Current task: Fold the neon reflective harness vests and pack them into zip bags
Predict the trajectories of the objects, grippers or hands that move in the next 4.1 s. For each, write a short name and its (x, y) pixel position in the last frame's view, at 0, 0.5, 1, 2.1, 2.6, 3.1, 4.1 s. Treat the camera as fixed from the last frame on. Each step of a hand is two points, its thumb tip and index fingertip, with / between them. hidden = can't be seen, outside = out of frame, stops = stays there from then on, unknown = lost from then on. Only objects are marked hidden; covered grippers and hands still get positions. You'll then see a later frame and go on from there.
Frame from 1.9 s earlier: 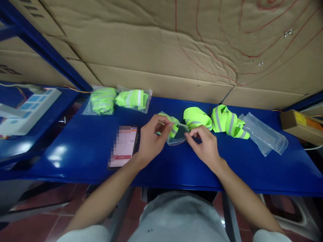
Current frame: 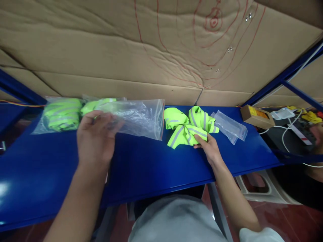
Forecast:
neon reflective harness vest: (186, 135) (178, 129) stops
clear zip bag: (132, 118) (207, 160) (230, 124) stops
neon reflective harness vest: (98, 106) (98, 106) (98, 106) (101, 109) (149, 124) (147, 127) (152, 129)
clear zip bag: (103, 104) (103, 104) (103, 104) (104, 107) (150, 124) (148, 127) (152, 129)
left hand: (114, 116)/(99, 114) (180, 161)/(176, 159) (131, 160)/(127, 162) (123, 114)/(125, 114) (157, 139)/(157, 139) (157, 142)/(156, 145) (146, 124)/(145, 126)
right hand: (194, 136)/(195, 135) (215, 156)/(235, 133) (245, 118)/(253, 115) (194, 131)/(189, 129) (160, 140)/(159, 144) (158, 139)/(160, 147) (157, 142)/(155, 153)

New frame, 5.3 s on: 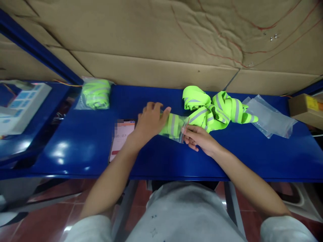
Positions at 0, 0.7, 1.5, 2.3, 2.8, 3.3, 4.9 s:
neon reflective harness vest: (172, 125) (177, 119) (300, 109) (225, 128) (229, 129) stops
clear zip bag: (173, 126) (178, 119) (149, 92) (143, 91) (227, 133) (270, 116) (276, 114)
left hand: (168, 108)/(164, 107) (169, 103)/(163, 93) (126, 87)/(117, 79) (128, 84)/(114, 75) (199, 133)/(192, 123) (220, 157)/(224, 159) unknown
right hand: (179, 130)/(183, 135) (186, 124)/(190, 128) (316, 119)/(314, 124) (233, 133)/(238, 124) (266, 150)/(291, 125) (291, 111)/(310, 109) (270, 99)/(266, 92)

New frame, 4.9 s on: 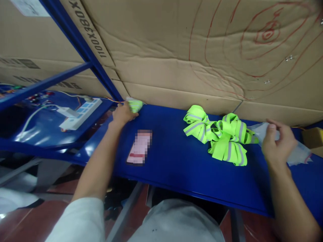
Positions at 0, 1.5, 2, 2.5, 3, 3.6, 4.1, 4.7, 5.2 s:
neon reflective harness vest: hidden (184, 142) (182, 144) (179, 144) (185, 142) (191, 140) (198, 140) (200, 143) (200, 145)
clear zip bag: hidden (187, 146) (186, 148) (183, 148) (188, 142) (195, 141) (198, 139) (201, 143) (203, 146)
right hand: (270, 128)/(266, 121) (197, 155)/(199, 158) (196, 152)/(196, 157) (196, 158)/(200, 161) (206, 147)/(209, 153) (206, 146)/(207, 147) (205, 156)/(206, 151) (202, 153)/(204, 140) (200, 154)/(204, 147)

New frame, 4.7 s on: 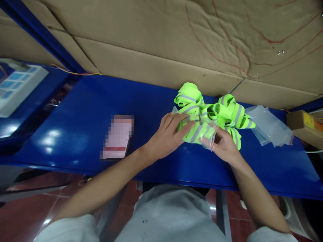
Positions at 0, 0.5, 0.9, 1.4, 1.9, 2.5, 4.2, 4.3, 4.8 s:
neon reflective harness vest: (196, 132) (196, 133) (196, 136) (205, 127) (230, 111) (225, 108) stops
clear zip bag: (197, 132) (200, 135) (200, 138) (200, 126) (176, 87) (211, 122) (266, 125) (274, 126) (274, 126)
left hand: (182, 135)/(194, 124) (184, 137)/(202, 131) (190, 142)/(206, 139) (175, 126)/(197, 120) (157, 106)/(155, 84) (183, 134)/(202, 131) (191, 143)/(195, 137) (189, 141)/(193, 135) (189, 141)/(194, 135)
right hand: (198, 144)/(200, 127) (195, 145)/(200, 135) (194, 153)/(199, 147) (214, 134)/(213, 131) (239, 114)/(239, 114) (215, 138)/(226, 116) (259, 110)/(264, 109) (260, 107)/(267, 103) (277, 102)/(266, 99)

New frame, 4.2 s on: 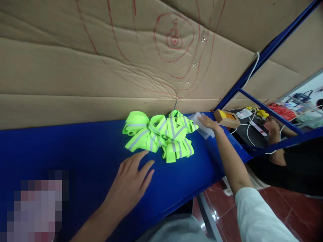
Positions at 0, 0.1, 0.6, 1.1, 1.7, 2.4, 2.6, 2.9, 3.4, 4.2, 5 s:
neon reflective harness vest: (171, 126) (171, 126) (171, 126) (160, 141) (145, 171) (136, 177) (138, 182) (145, 182) (139, 193) (168, 169) (167, 175)
left hand: (150, 170)/(153, 162) (148, 169)/(151, 161) (149, 168)/(152, 160) (136, 152)/(139, 152) (126, 190)/(133, 171) (116, 194)/(124, 179) (114, 207)/(125, 190) (122, 178)/(109, 173) (95, 212)/(98, 195) (157, 174)/(153, 166) (167, 166)/(164, 166)
right hand: (197, 116)/(201, 114) (197, 114)/(200, 110) (199, 111)/(194, 110) (161, 173)/(154, 173) (161, 206)/(153, 204) (159, 179)/(148, 182) (162, 178)/(154, 187) (164, 165)/(167, 150) (166, 161)/(160, 157) (186, 135)/(189, 134) (186, 145)/(179, 143)

